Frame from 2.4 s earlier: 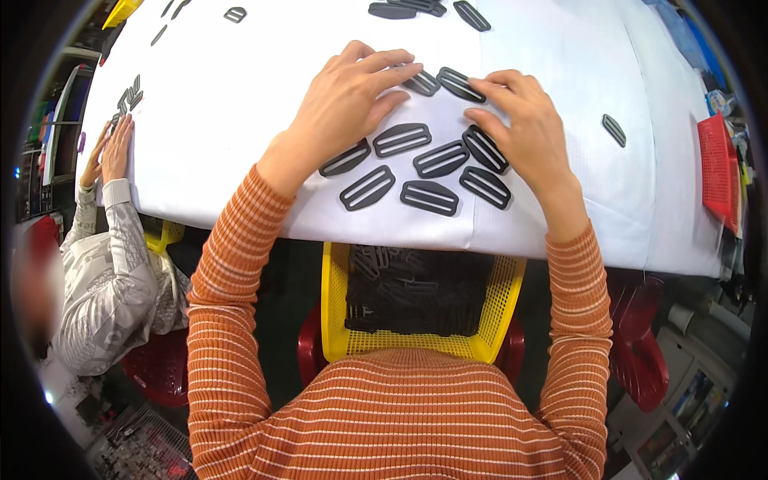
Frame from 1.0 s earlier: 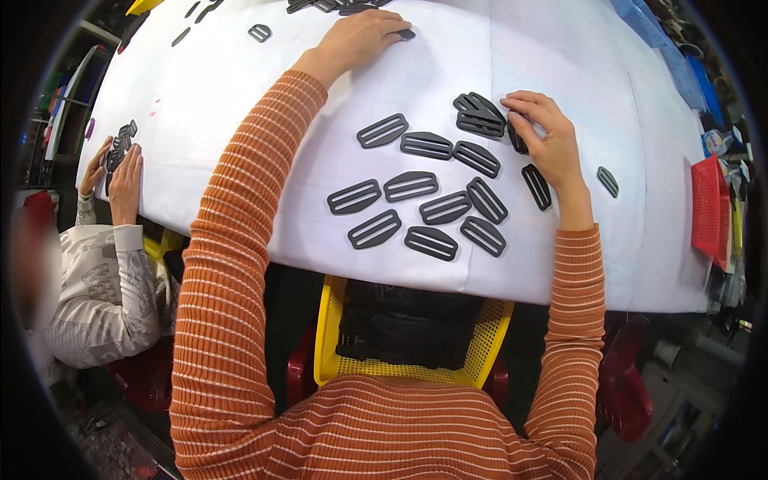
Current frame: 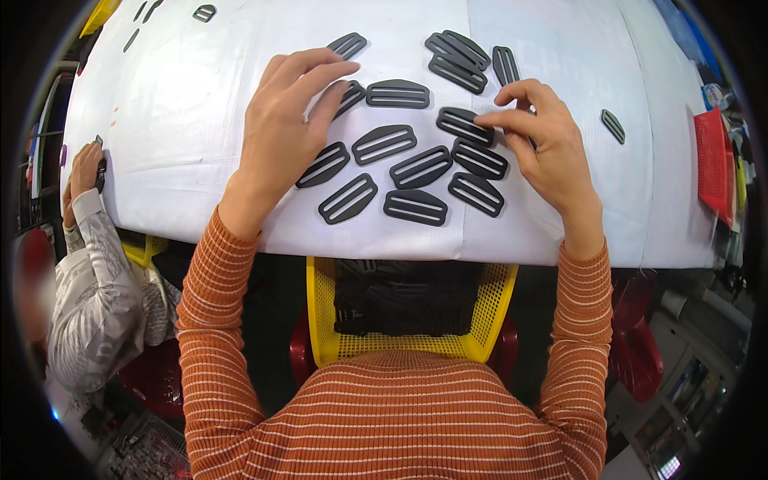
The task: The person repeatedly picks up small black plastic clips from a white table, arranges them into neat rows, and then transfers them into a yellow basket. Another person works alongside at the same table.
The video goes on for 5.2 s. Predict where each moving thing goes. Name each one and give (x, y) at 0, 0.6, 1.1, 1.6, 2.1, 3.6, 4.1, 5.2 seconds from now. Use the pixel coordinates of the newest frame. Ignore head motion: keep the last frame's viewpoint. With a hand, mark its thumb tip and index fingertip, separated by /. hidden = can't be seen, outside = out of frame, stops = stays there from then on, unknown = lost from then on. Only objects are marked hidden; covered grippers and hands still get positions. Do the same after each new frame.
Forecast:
black plastic clip: (415, 208) (415, 208) (415, 208) (415, 208) (415, 208) (435, 230) (427, 231) (427, 231)
black plastic clip: (476, 194) (476, 194) (476, 194) (476, 194) (476, 194) (494, 217) stops
black plastic clip: (421, 167) (421, 167) (421, 167) (421, 167) (421, 167) (421, 167) (441, 202) (433, 200)
black plastic clip: (479, 160) (479, 160) (479, 160) (479, 160) (479, 160) (479, 160) (488, 156) (502, 180)
black plastic clip: (466, 126) (495, 139) stops
black plastic clip: (538, 128) (538, 128) (538, 128) (555, 124) (545, 146) (548, 159) hidden (547, 138)
black plastic clip: hidden (433, 46) (393, 40) stops
black plastic clip: (505, 66) (505, 66) (524, 68) stops
left hand: (339, 84)/(350, 65) (371, 43)/(423, 32) (247, 97)/(265, 64) (261, 186)/(273, 157) (308, 204)/(326, 184) (415, 230)/(428, 206) (423, 198)/(431, 182) (385, 93)/(400, 74)
right hand: (504, 119)/(485, 110) (541, 50)/(536, 39) (545, 75)/(548, 72) (553, 144)/(567, 129) (549, 163)/(562, 149) (520, 211)/(522, 194) (515, 163)/(520, 151) (550, 155)/(556, 137)

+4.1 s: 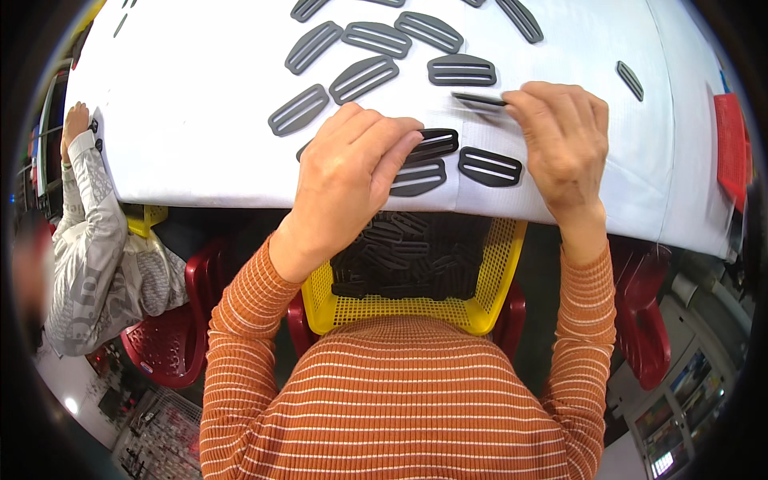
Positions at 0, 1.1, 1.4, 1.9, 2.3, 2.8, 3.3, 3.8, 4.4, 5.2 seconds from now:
black plastic clip: (327, 140) (327, 140) (327, 140) (327, 140) (327, 141) (333, 155) stops
black plastic clip: (480, 102) (496, 124) stops
black plastic clip: hidden (543, 83) (540, 113) (540, 113) (540, 113) (540, 113) (540, 113) (540, 113) (540, 113) hidden
black plastic clip: (377, 40) (391, 33) (370, 170) stops
black plastic clip: (313, 47) (313, 47) (313, 47) (313, 47) (313, 47) (313, 47) (313, 47) (335, 56) (336, 56) hidden
black plastic clip: outside outside outside outside outside outside outside outside (437, 2) outside
black plastic clip: (520, 18) (520, 18) (520, 18) (513, 16) (523, 10) hidden hidden hidden (533, 43) hidden
left hand: (409, 142)/(416, 124) (370, 43)/(384, 24) (360, 34)/(371, 21) (358, 192)/(363, 159) (325, 169)/(321, 132) (301, 140)/(300, 110) (280, 106)/(282, 85) (311, 60)/(309, 48) (286, 7)/outside outside
right hand: (509, 107)/(514, 94) (551, 106)/(555, 87) (537, 53)/(541, 35) (511, 39)/(514, 14) (534, 27)/(534, 12) outside (443, 33)/(450, 14) (403, 9)/outside outside (444, 14)/outside

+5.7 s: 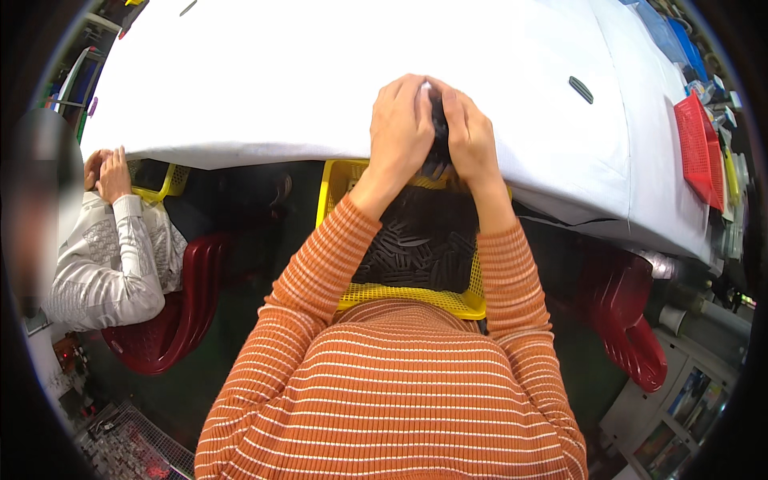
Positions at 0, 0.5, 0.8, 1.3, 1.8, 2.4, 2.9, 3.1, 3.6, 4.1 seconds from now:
black plastic clip: hidden hidden hidden hidden outside outside (402, 15) (398, 14) (398, 33) (398, 33)
left hand: (423, 92)/(426, 82) (342, 46)/(349, 33) outside outside (394, 1)/outside (361, 17)/(367, 2) (391, 43)/(396, 24) (404, 37)/(394, 14) (389, 19)/(396, 8) (437, 37)/(448, 20)
right hand: (449, 91)/(430, 83) (446, 77)/(438, 68) outside outside (435, 5)/(426, 5) (459, 29)/(459, 7) (497, 49)/(485, 35) (452, 28)/(444, 14) (470, 30)/(466, 15) (491, 33)/(490, 21)

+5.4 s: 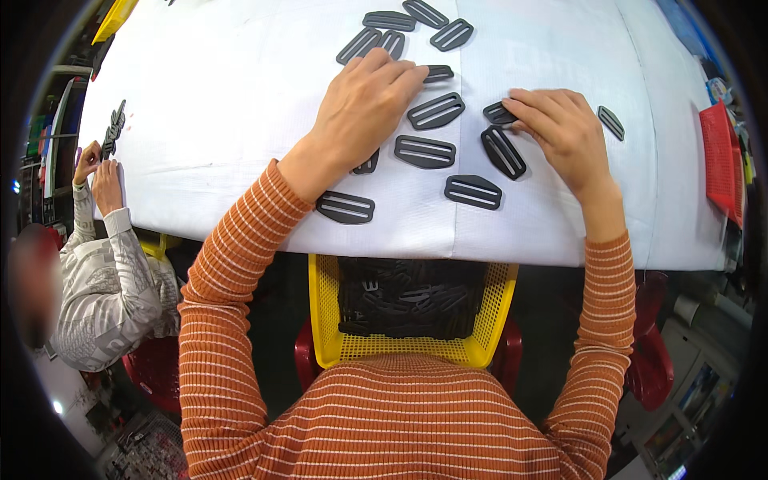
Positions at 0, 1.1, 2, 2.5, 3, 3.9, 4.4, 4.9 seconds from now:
black plastic clip: (344, 208) (344, 208) (344, 208) (344, 208) (344, 208) (344, 208) (355, 221) (395, 243)
black plastic clip: (473, 192) (473, 192) (473, 192) (473, 192) (473, 192) (473, 192) (475, 210) (476, 223)
black plastic clip: (504, 113) (524, 138) stops
black plastic clip: (432, 73) (427, 93) stops
black plastic clip: (359, 46) (359, 46) (359, 46) (359, 46) (345, 67) (332, 89) stops
black plastic clip: (389, 20) (389, 20) (402, 28) (400, 29) (403, 28) hidden hidden hidden
left hand: (414, 85)/(419, 69) (356, 74)/(347, 68) (369, 41)/(375, 24) (362, 37)/(365, 23) (337, 67)/(339, 53) (324, 198)/(335, 176) (340, 242)/(342, 199) (381, 235)/(382, 221)
right hand: (521, 121)/(512, 102) (458, 39)/(460, 26) (446, 29)/(403, 22) (451, 32)/(414, 28) (466, 51)/(423, 38) (473, 99)/(417, 88) (483, 227)/(487, 192) (491, 221)/(493, 206)

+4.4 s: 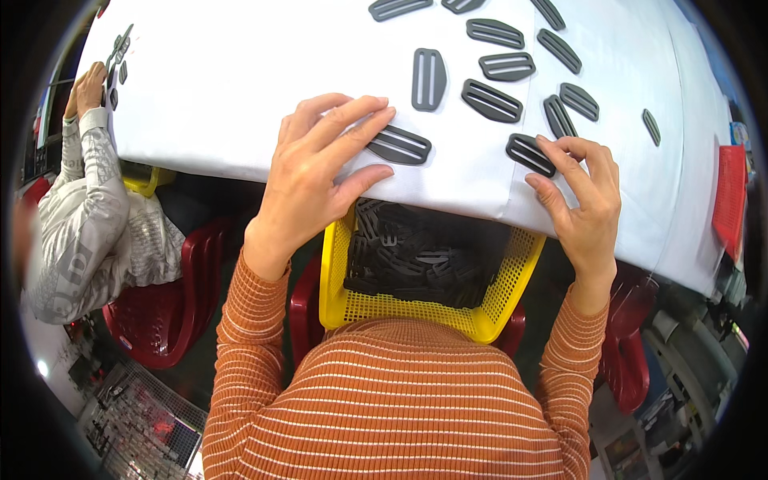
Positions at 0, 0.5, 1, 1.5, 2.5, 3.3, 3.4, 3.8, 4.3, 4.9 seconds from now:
black plastic clip: (397, 144) (440, 175) (431, 171) stops
black plastic clip: (491, 101) (491, 101) (489, 100) (484, 127) stops
black plastic clip: (530, 155) (525, 172) stops
black plastic clip: (559, 118) (559, 118) (561, 126) (562, 135) (561, 112) (542, 148) stops
black plastic clip: (506, 66) (506, 66) (506, 66) (506, 66) (507, 67) (508, 90) stops
black plastic clip: (496, 32) (496, 32) (496, 32) (496, 32) (496, 32) (507, 36) (507, 51) (497, 58) stops
black plastic clip: (559, 50) (559, 50) (559, 50) (559, 50) (559, 50) (559, 50) (558, 45) (565, 93) stops
black plastic clip: outside outside outside outside outside outside outside outside (471, 26) (471, 26)
black plastic clip: (400, 6) (400, 6) (400, 6) (400, 6) (400, 6) (400, 6) (400, 6) (400, 6) (400, 6) (384, 9)
black plastic clip: (547, 12) (547, 12) (547, 12) (547, 12) (547, 12) (547, 12) (547, 12) (547, 12) (560, 43) (563, 43)
left hand: (371, 169)/(390, 114) (425, 164)/(431, 146) (429, 96)/(425, 61) (416, 75)/(420, 52) (500, 88)/(503, 59) (491, 39)/(499, 25) (494, 40)/(497, 26) (464, 10)/outside outside (381, 0)/outside
right hand: (531, 178)/(543, 140) (539, 173)/(544, 158) (502, 110)/(505, 95) (549, 166)/(572, 132) (559, 145)/(568, 129) (577, 80)/(581, 67) (567, 63)/(568, 47) (560, 40)/(566, 34) (577, 48)/(574, 52) (602, 75)/(598, 65)

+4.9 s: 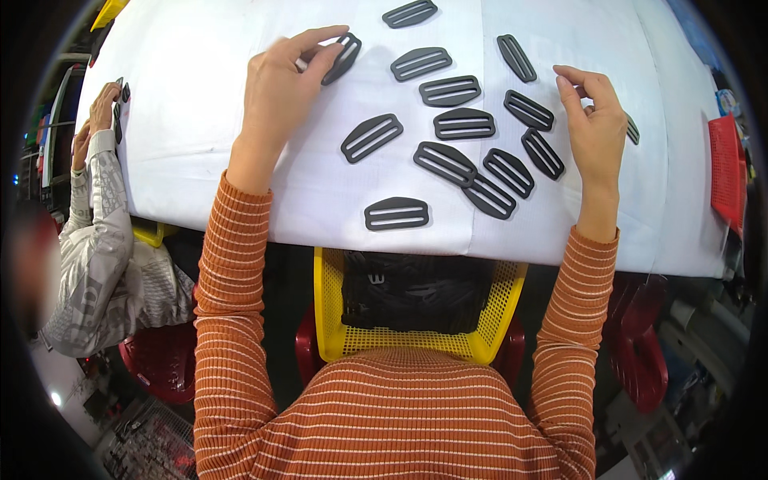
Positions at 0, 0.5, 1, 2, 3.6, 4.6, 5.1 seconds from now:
yellow plastic basket: (416, 301) (416, 301) (416, 301) (419, 261) (440, 112) hidden hidden
left hand: (335, 51)/(340, 32) (309, 44)/(309, 27) (360, 19)/outside (331, 261)/(332, 232) (212, 114)/(257, 35) (317, 48)/(309, 21) (324, 48)/(314, 23)
right hand: (563, 79)/(559, 70) (481, 145)/(481, 73) (523, 54)/(515, 23) (491, 277)/(511, 251) (659, 235)/(608, 165) unknown

